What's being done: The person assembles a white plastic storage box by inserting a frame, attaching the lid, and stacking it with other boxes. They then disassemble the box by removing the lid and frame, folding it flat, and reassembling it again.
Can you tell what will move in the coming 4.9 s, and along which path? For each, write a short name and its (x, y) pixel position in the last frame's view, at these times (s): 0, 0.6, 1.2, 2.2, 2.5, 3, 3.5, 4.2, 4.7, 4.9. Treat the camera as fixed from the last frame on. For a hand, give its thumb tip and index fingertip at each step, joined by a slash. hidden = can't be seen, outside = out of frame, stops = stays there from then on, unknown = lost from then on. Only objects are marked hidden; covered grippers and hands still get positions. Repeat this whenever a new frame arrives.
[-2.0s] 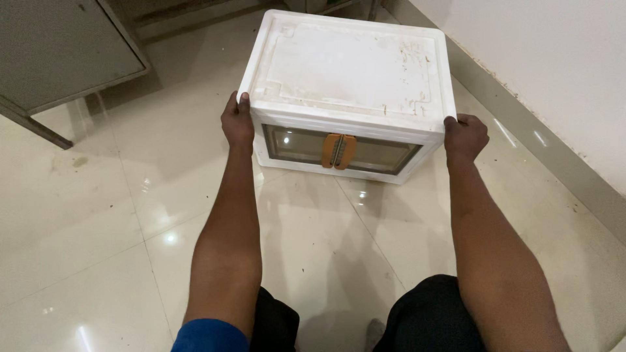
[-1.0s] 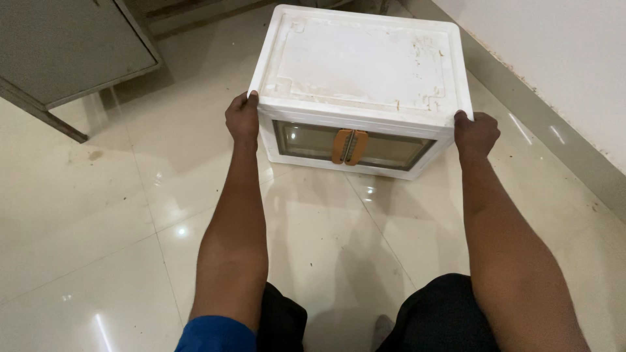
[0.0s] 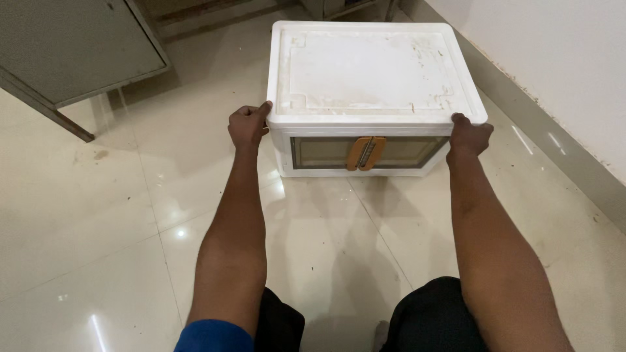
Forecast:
white storage box with stained lid: (372, 100) (361, 86) (347, 76) (319, 96) (321, 96) (317, 96) (336, 89) (333, 92) (334, 86) (324, 85)
left hand: (269, 104)/(264, 116) (314, 126)/(306, 137) (303, 124)/(298, 129) (255, 113)/(249, 120) (260, 116)/(252, 122) (258, 117)/(250, 123) (279, 121)/(275, 127) (281, 131)/(283, 128) stops
right hand: (458, 117)/(477, 123) (386, 106)/(390, 99) (336, 116)/(372, 101) (378, 122)/(386, 98) (379, 124)/(390, 111) (375, 122)/(384, 104) (285, 153)/(282, 130) (285, 146)/(297, 128) (304, 142)/(309, 123) (315, 144)/(313, 120)

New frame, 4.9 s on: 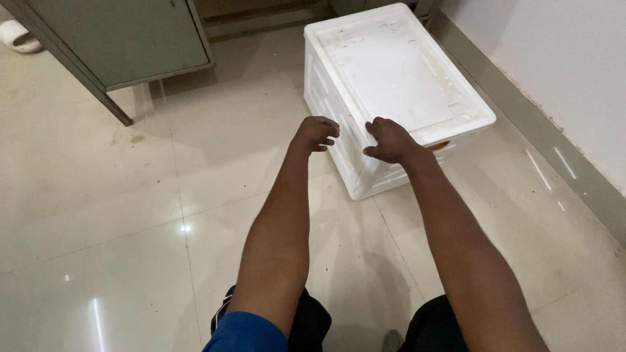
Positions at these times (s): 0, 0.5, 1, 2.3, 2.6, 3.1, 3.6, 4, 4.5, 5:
white storage box with stained lid: (389, 98) (371, 102) (378, 105) (398, 113) (407, 114) (413, 113) (412, 121) (416, 124) (410, 118) (388, 108)
left hand: (337, 133)/(338, 129) (340, 135)/(337, 127) (334, 137)/(330, 131) (299, 108)/(294, 113) (307, 114)/(301, 119) (323, 128)/(315, 133) (332, 132)/(325, 139) (332, 129)/(326, 136) (321, 117)/(313, 127) (309, 114)/(303, 126)
right hand: (366, 153)/(369, 129) (410, 158)/(409, 141) (384, 138)/(388, 128) (369, 141)/(361, 126) (389, 140)/(377, 132) (327, 150)/(339, 141) (337, 167)/(352, 158) (333, 153)/(344, 136) (339, 159)/(347, 139) (381, 165)/(368, 142)

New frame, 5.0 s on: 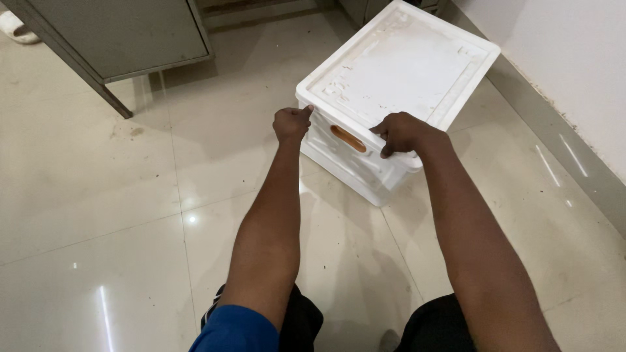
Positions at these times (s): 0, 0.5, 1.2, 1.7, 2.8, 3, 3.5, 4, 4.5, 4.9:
white storage box with stained lid: (393, 101) (390, 100) (388, 101) (380, 97) (347, 108) (344, 102) (348, 97) (362, 95) stops
left hand: (312, 107)/(306, 119) (313, 105)/(297, 108) (300, 101)/(292, 107) (292, 102)/(284, 114) (293, 112)/(280, 121) (295, 110)/(282, 120) (331, 110)/(320, 124) (343, 99)/(328, 116) (339, 105)/(304, 118) (341, 112)/(297, 135)
right hand: (384, 159)/(372, 136) (357, 137)/(351, 123) (339, 143)/(341, 121) (339, 146)/(343, 132) (307, 181)/(302, 163) (314, 180)/(308, 159) (376, 167)/(364, 152) (416, 135)/(433, 139) (421, 139)/(432, 133) (432, 129)/(439, 147)

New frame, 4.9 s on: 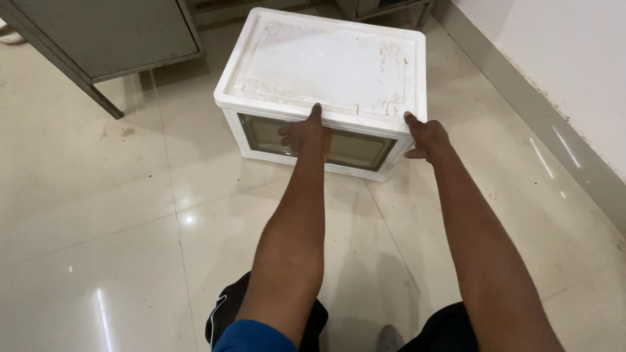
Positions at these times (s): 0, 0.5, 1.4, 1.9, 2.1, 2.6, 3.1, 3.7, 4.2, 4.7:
white storage box with stained lid: (322, 94) (336, 92) (357, 87) (256, 90) stops
left hand: (319, 108)/(281, 136) (298, 105)/(301, 120) (322, 93)/(332, 111) (302, 106)/(310, 111) (286, 123)/(291, 122) (270, 58)/(281, 57) outside outside outside unknown
right hand: (407, 113)/(419, 131) (415, 114)/(419, 119) (370, 106)/(365, 110) (336, 116)/(339, 111) (324, 119)/(328, 114) (312, 54)/(316, 48) outside (575, 10)/(559, 17) outside unknown

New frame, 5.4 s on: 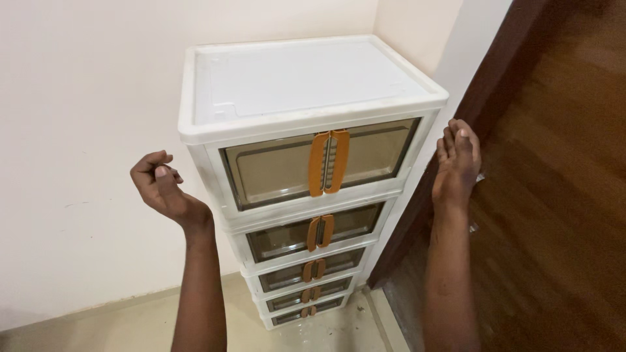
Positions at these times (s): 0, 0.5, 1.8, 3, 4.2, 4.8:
white storage box with orange handles: (315, 142) (319, 142) (320, 132) (156, 212) outside outside
clean white plastic lid: (303, 82) (311, 78) (310, 66) (105, 140) outside outside
left hand: (163, 171)/(163, 159) (192, 103)/(178, 103) (173, 105)/(159, 83) outside outside outside
right hand: (462, 133)/(459, 123) (433, 86)/(428, 94) (431, 85)/(432, 83) (267, 124)/(259, 118) (164, 272)/(149, 265) (168, 346)/(155, 334)

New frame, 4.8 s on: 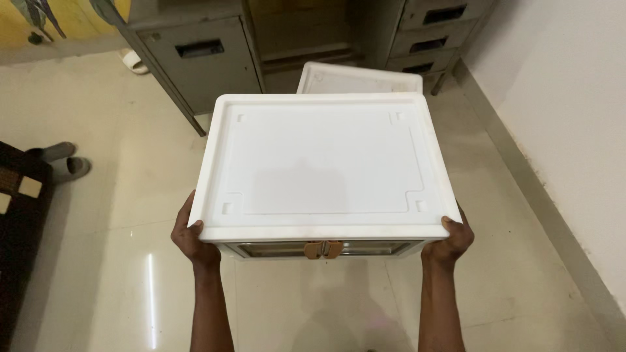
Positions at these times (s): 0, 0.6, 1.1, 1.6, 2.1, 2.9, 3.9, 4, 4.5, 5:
white storage box with orange handles: (323, 191) (299, 240) (306, 255) (311, 255) (314, 229) (310, 228) (315, 255) stops
clean white plastic lid: (323, 163) (299, 214) (309, 229) (310, 230) (315, 191) (312, 185) (316, 182) (316, 182) (318, 166) (322, 176)
left hand: (199, 224)/(196, 193) (192, 277)/(192, 246) (204, 289)/(201, 254) (215, 287)/(212, 256) (228, 236)/(219, 229) (240, 216)/(232, 215) (266, 217)/(250, 210) (266, 216)/(250, 209) (272, 219)/(253, 209) (276, 216)/(258, 207)
right hand: (446, 222)/(445, 198) (411, 266)/(416, 239) (422, 280)/(427, 254) (419, 271)/(422, 248) (416, 223)/(423, 216) (407, 205)/(416, 197) (397, 200)/(405, 187) (397, 201)/(407, 189) (404, 205)/(415, 188) (405, 207)/(417, 191)

